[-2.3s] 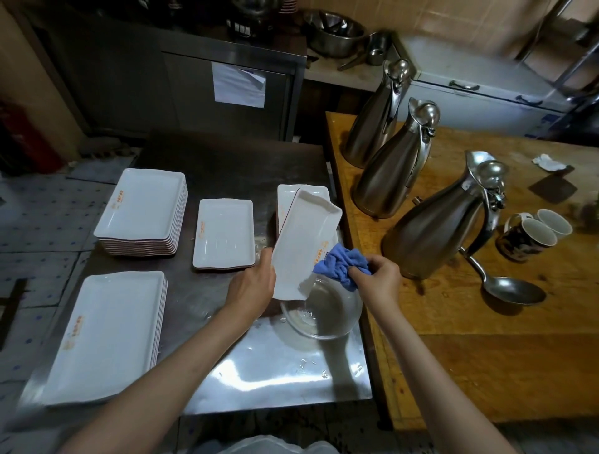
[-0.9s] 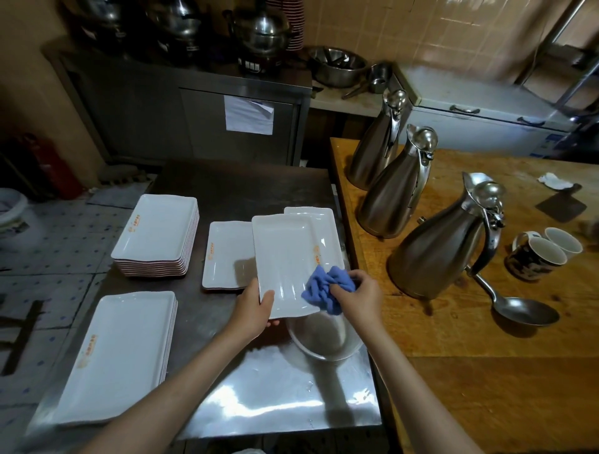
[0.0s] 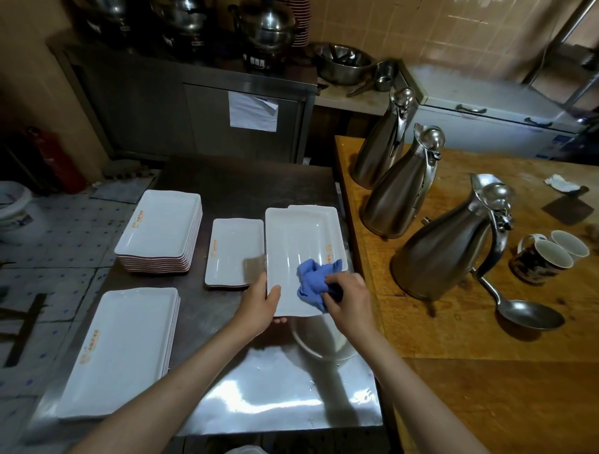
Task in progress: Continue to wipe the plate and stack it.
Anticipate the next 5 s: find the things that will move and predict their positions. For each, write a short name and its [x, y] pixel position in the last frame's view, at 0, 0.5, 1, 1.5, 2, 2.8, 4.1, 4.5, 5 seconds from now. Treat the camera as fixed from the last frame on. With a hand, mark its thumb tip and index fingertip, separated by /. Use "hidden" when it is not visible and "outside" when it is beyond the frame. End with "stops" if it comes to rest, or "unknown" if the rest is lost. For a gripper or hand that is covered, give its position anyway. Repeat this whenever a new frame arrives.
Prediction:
blue cloth: [317, 283] [333, 243] [328, 231] [301, 258] [291, 298] [305, 295] [309, 276] [319, 239] [288, 260]
white rectangular plate: [299, 261] [312, 274] [315, 276] [315, 277] [305, 267] [301, 263] [303, 264] [309, 274] [306, 272]
left hand: [277, 284]/[280, 273] [284, 292]/[290, 281] [288, 291]/[295, 282] [290, 290]/[293, 282] [280, 287]/[284, 283] [270, 284]/[274, 275] [274, 285]/[276, 274] [281, 292]/[287, 285] [280, 287]/[285, 280]
right hand: [326, 295]/[327, 282] [338, 253]/[338, 242] [337, 233]/[338, 227] [310, 262]/[308, 254] [299, 310]/[297, 310] [321, 282]/[321, 267] [324, 291]/[318, 270] [331, 247]/[332, 236] [302, 266]/[300, 256]

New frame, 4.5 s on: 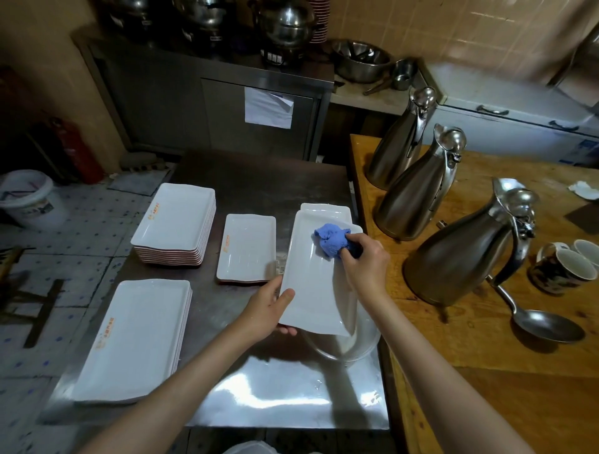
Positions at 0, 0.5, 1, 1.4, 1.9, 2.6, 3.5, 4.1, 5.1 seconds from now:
blue cloth: [332, 239] [300, 258] [281, 299] [257, 293] [212, 289] [185, 300] [187, 300] [259, 283] [280, 283]
white rectangular plate: [320, 272] [317, 270] [292, 265] [251, 268] [184, 308] [152, 331] [141, 335] [133, 335] [133, 335]
left hand: [292, 289]/[298, 283] [291, 285]/[297, 278] [269, 286]/[273, 282] [223, 291]/[229, 281] [147, 327]/[154, 317] [112, 351]/[107, 342] [108, 347]/[103, 334] [213, 271]/[214, 268] [239, 260]/[233, 256]
right hand: [344, 247]/[346, 235] [314, 265]/[312, 255] [299, 311]/[292, 303] [275, 296]/[271, 289] [230, 290]/[225, 284] [204, 300]/[197, 292] [206, 300]/[198, 293] [274, 290]/[268, 281] [292, 293]/[289, 281]

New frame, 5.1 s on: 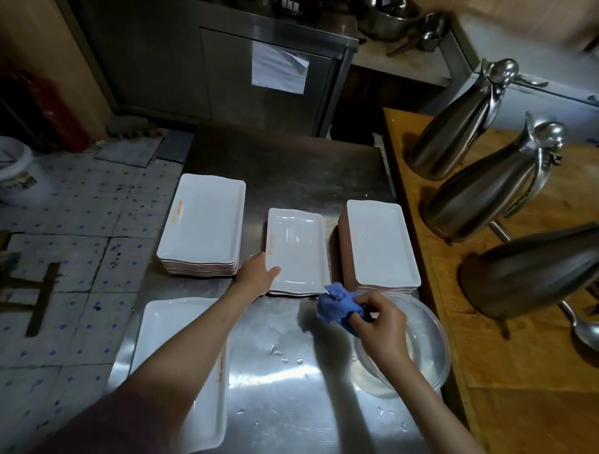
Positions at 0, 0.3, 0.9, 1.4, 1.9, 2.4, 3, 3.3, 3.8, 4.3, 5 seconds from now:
blue cloth: [339, 305] [340, 303] [375, 294] [427, 296] [444, 307] [451, 312] [446, 312] [419, 320] [404, 323] [417, 278] [424, 256]
white rectangular plate: [297, 251] [298, 251] [316, 248] [362, 277] [390, 297] [407, 289] [406, 294] [399, 288] [402, 294] [407, 305] [406, 312]
left hand: [276, 266]/[267, 259] [273, 262]/[267, 259] [292, 267]/[289, 260] [334, 294]/[333, 280] [359, 308]/[356, 287] [364, 306]/[364, 287] [371, 309]/[366, 292] [369, 306]/[366, 295] [368, 310]/[365, 292] [370, 319]/[371, 304] [366, 325]/[368, 306]
right hand: [354, 317]/[352, 304] [355, 314]/[353, 301] [387, 301]/[389, 296] [442, 301]/[445, 293] [459, 313]/[461, 304] [465, 318]/[468, 311] [461, 319]/[462, 307] [435, 333]/[428, 312] [414, 345]/[411, 333] [424, 291]/[433, 275] [430, 262]/[436, 254]

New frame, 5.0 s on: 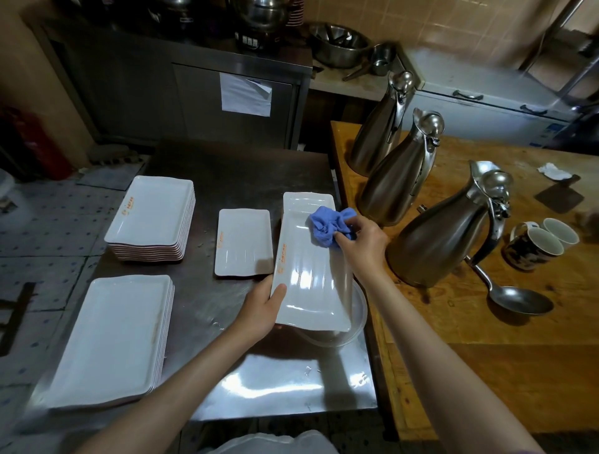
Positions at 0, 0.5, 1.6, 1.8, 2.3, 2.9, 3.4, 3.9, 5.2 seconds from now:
blue cloth: [330, 225] [331, 230] [278, 282] [281, 292] [288, 282] [295, 276] [279, 269] [224, 267] [178, 288]
white rectangular plate: [313, 270] [309, 275] [298, 263] [296, 262] [289, 253] [286, 255] [264, 265] [189, 289] [124, 334]
left hand: [280, 283]/[286, 271] [277, 286]/[284, 276] [278, 282]/[279, 279] [276, 280]/[278, 279] [270, 275]/[271, 265] [262, 278]/[262, 264] [240, 283]/[242, 270] [160, 311]/[163, 298] [82, 364]/[71, 352]
right hand: [335, 229]/[340, 222] [341, 237]/[345, 230] [292, 294]/[285, 285] [293, 308]/[289, 293] [294, 288]/[301, 270] [306, 295]/[307, 277] [291, 276]/[290, 262] [234, 265]/[229, 258] [187, 282]/[180, 275]

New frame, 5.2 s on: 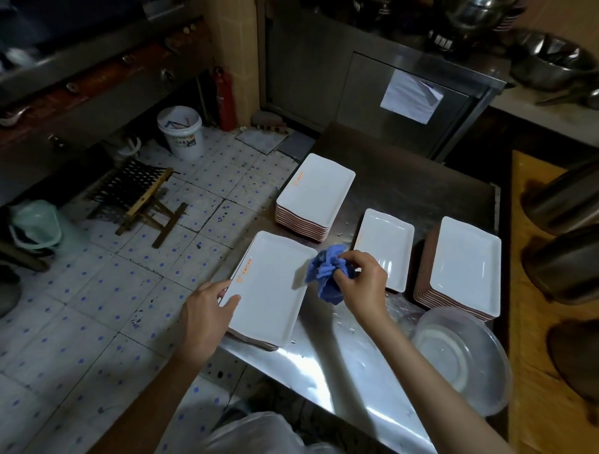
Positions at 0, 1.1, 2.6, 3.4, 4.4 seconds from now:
blue cloth: [328, 272] [351, 276] [448, 291] [476, 289] [517, 331]
white rectangular plate: [384, 248] [384, 248] [381, 247] [401, 247] [444, 295]
left hand: [237, 297]/[232, 283] [286, 274]/[285, 263] [358, 254]/[347, 256] [367, 250]/[368, 251] [407, 298]/[403, 289]
right hand: [338, 270]/[335, 262] [360, 275]/[358, 267] [460, 291]/[464, 283] [490, 289]/[498, 278] [538, 330]/[543, 318]

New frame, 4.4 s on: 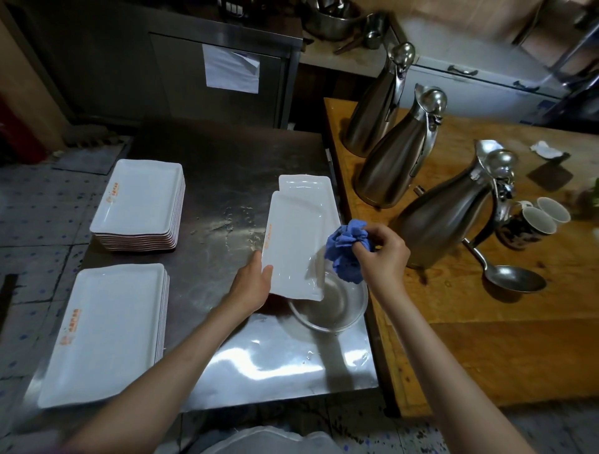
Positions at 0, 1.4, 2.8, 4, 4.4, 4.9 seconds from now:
blue cloth: [346, 249] [350, 259] [315, 268] [303, 267] [291, 272] [313, 252]
white rectangular plate: [295, 245] [321, 240] [303, 247] stops
left hand: [267, 264]/[265, 256] [282, 261]/[280, 248] [276, 268]/[277, 256] [273, 270]/[277, 256] stops
right hand: [358, 241]/[357, 230] [361, 250]/[359, 241] [333, 271]/[331, 265] [304, 267]/[315, 251] [303, 283]/[298, 269] [322, 254]/[322, 235]

